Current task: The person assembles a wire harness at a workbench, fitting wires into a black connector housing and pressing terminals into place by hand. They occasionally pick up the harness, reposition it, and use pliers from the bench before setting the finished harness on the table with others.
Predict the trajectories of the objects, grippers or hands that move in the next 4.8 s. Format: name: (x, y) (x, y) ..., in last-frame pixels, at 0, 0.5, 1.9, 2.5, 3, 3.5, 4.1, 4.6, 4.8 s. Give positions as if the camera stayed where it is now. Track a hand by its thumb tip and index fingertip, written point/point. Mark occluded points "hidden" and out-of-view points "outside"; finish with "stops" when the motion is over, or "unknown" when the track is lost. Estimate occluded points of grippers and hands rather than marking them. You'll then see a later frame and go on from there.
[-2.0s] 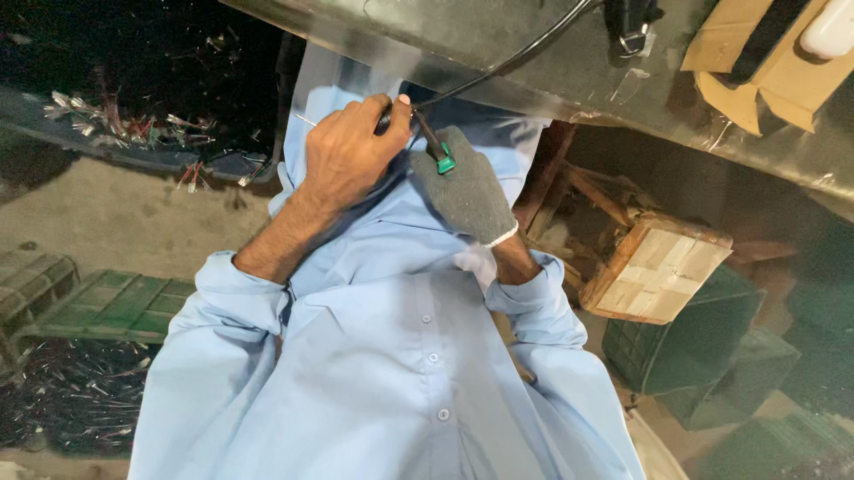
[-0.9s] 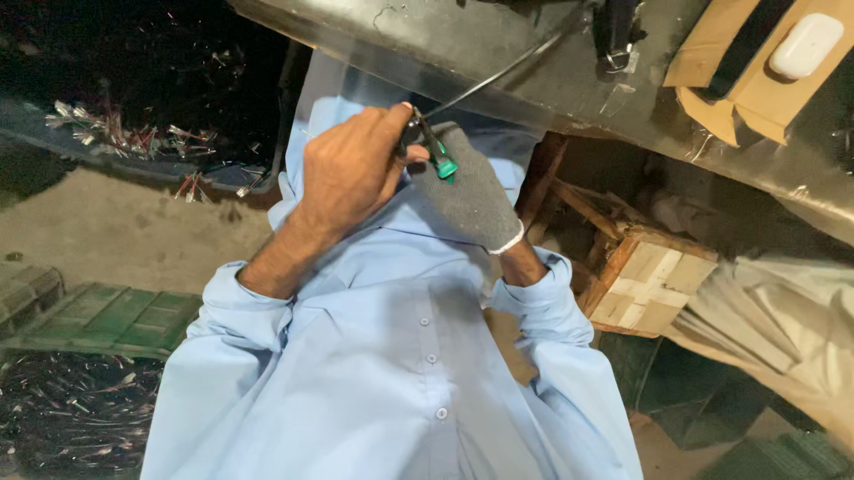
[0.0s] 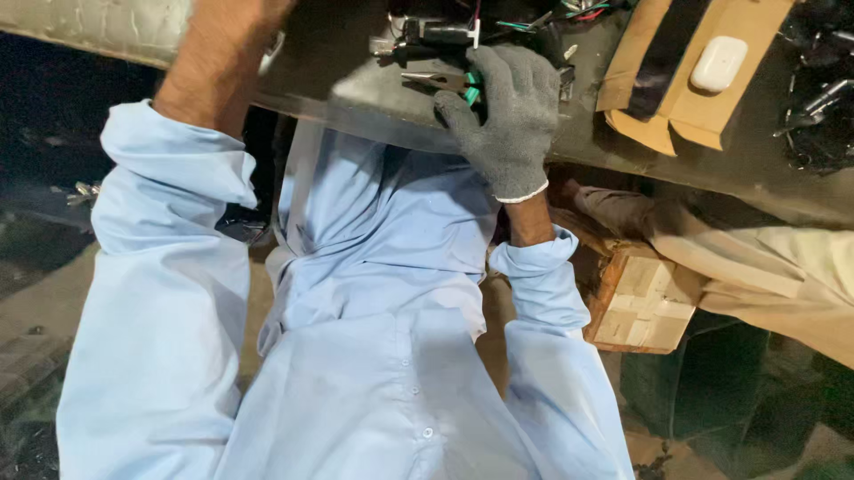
black switch wire harness: hidden (486, 37) (464, 163) (470, 147) (474, 169) (481, 177) (486, 169) (476, 151) (465, 136)
right hand: (443, 94)/(474, 55) (457, 94)/(548, 40) (434, 173)/(425, 173) (429, 173)/(416, 176) (439, 188)/(428, 182) (405, 203)/(417, 184) (424, 202)/(433, 190) (426, 195)/(432, 185) (457, 164)/(456, 149)

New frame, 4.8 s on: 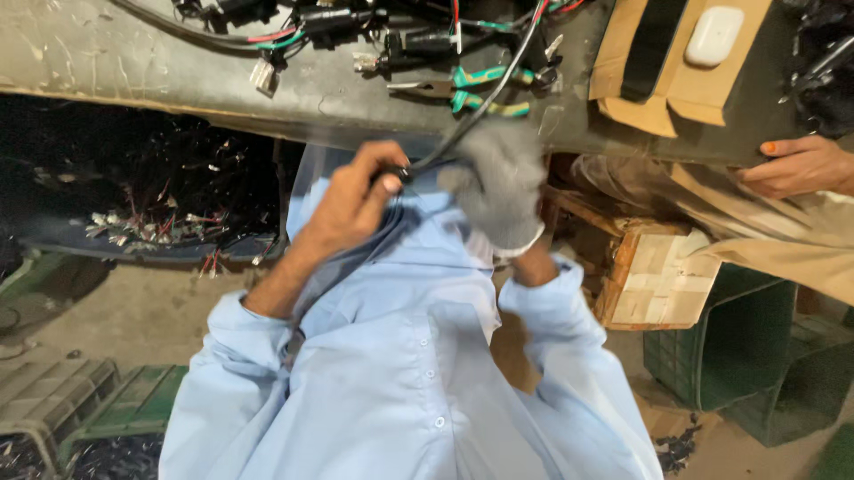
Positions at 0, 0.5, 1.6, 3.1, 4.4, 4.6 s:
green and yellow pliers: (459, 91) (475, 170) (437, 198) (433, 203) (456, 96) (461, 98)
left hand: (398, 181)/(399, 160) (408, 216)/(397, 181) (408, 200)/(390, 174) (400, 200)/(397, 182) unknown
right hand: (454, 163)/(452, 149) (435, 164)/(427, 164) (421, 210)/(433, 193) (408, 209)/(414, 188) (426, 103)/(462, 51) (493, 102)/(562, 42)

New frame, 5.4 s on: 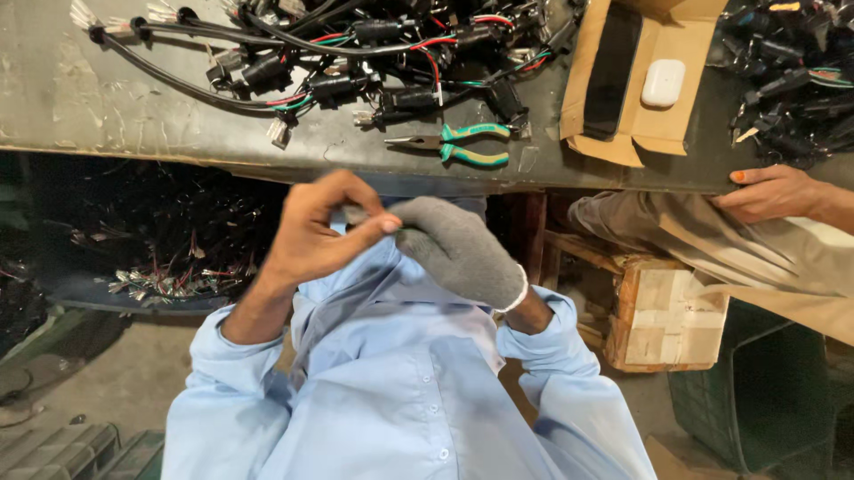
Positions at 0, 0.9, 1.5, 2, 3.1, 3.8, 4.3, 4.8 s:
green and yellow pliers: (448, 144) (448, 144) (448, 144) (448, 144) (431, 238) (417, 237) (430, 242) (444, 182)
black switch wire harness: (380, 217) (476, 225) (478, 206) (456, 187) (444, 181) (441, 177) (448, 183) (361, 207)
left hand: (365, 209)/(344, 205) (411, 248)/(406, 232) (428, 245)/(429, 227) (400, 227)/(404, 211) (406, 244)/(390, 217) (402, 233)/(384, 201) (415, 239)/(395, 209) (331, 249)/(313, 232)
right hand: (412, 240)/(406, 212) (413, 240)/(416, 221) (434, 241)/(440, 227) (430, 233)/(441, 201) (421, 255)/(429, 236) (401, 244)/(414, 231) (413, 258)/(419, 239) (421, 182)/(439, 153)

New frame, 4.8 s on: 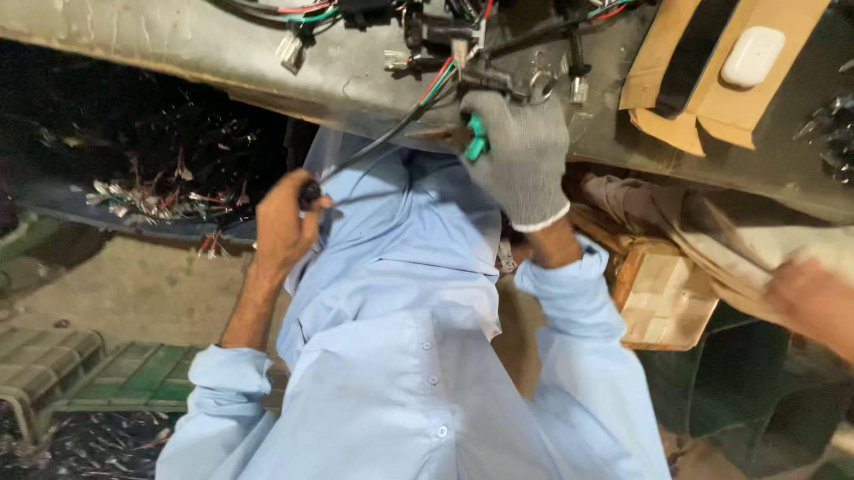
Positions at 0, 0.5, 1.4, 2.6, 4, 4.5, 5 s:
green and yellow pliers: (472, 137) (503, 103) (504, 84) stops
black switch wire harness: (371, 148) (273, 110) hidden hidden hidden hidden hidden
black switch wire harness: hidden hidden outside (418, 187) (494, 158) (517, 165) (501, 145)
left hand: (333, 191)/(315, 170) (275, 106)/(224, 79) (448, 40)/(444, 7) (345, 133)/(303, 131) (424, 188)/(433, 176) (440, 197)/(444, 174) (435, 188)/(441, 171)
right hand: (444, 131)/(470, 101) (460, 112)/(504, 73) (511, 106)/(570, 64) (434, 197)/(436, 183) (429, 196)/(436, 183) (449, 193)/(455, 184) (436, 184)/(442, 172)

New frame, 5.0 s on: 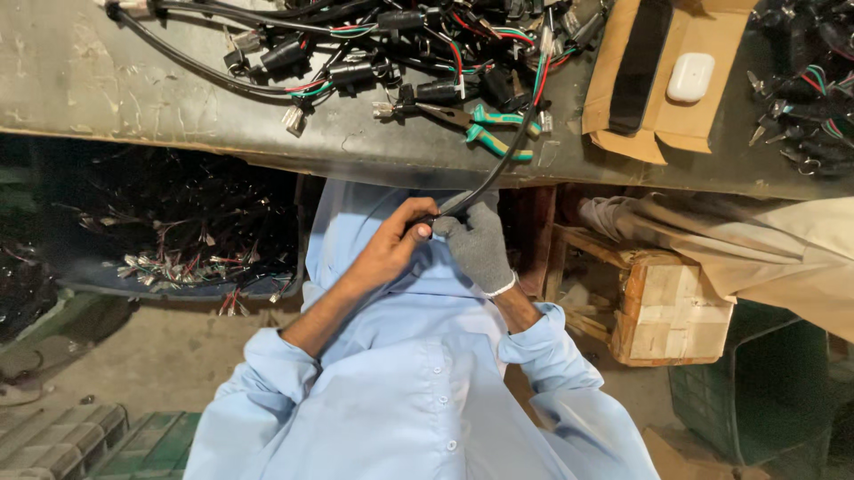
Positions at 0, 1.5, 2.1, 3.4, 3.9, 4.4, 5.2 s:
green and yellow pliers: (478, 125) (478, 210) (454, 228) (435, 230) (448, 230) (423, 224) (468, 135)
black switch wire harness: (490, 180) (470, 184) (482, 204) (461, 177) (468, 182) (445, 157) hidden
left hand: (434, 225)/(438, 210) (417, 241)/(406, 208) (419, 247)/(422, 228) (417, 220)/(406, 192) (421, 228)/(411, 208) (407, 229)/(386, 200) unknown
right hand: (435, 222)/(440, 211) (447, 204)/(438, 205) (441, 233)/(442, 212) (420, 241)/(434, 228) (424, 234)/(433, 214) (403, 233)/(413, 206) (442, 145)/(470, 110)

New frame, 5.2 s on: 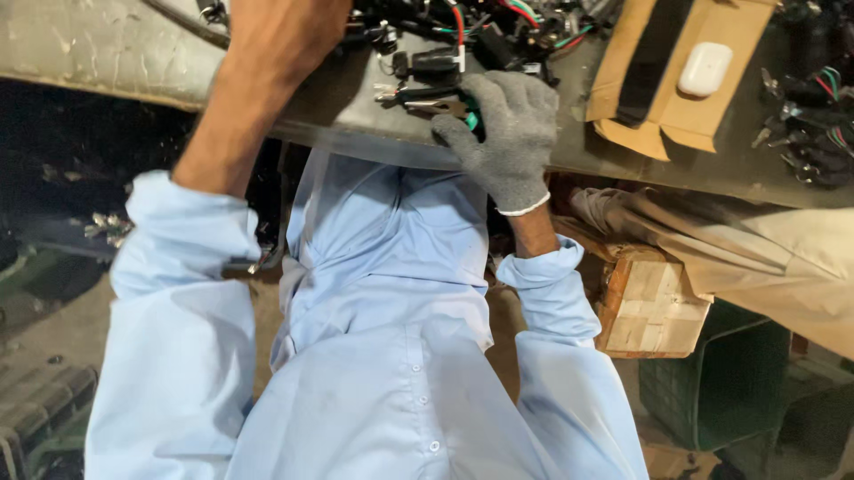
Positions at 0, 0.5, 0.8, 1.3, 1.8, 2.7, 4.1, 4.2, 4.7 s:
green and yellow pliers: (464, 112) (471, 113) (471, 113) (471, 113) (471, 113) (471, 113) (472, 191) (464, 193) (425, 215)
black switch wire harness: hidden outside (450, 144) (413, 191) (388, 161) (471, 176) (473, 158) (469, 166) (467, 169)
right hand: (436, 121)/(469, 85) (499, 123)/(570, 67) (467, 161)/(463, 142) (420, 201)/(422, 187) (416, 192)/(415, 177) (404, 218)/(417, 203) (439, 185)/(432, 182) (429, 181)/(425, 183) (409, 220)/(413, 196)

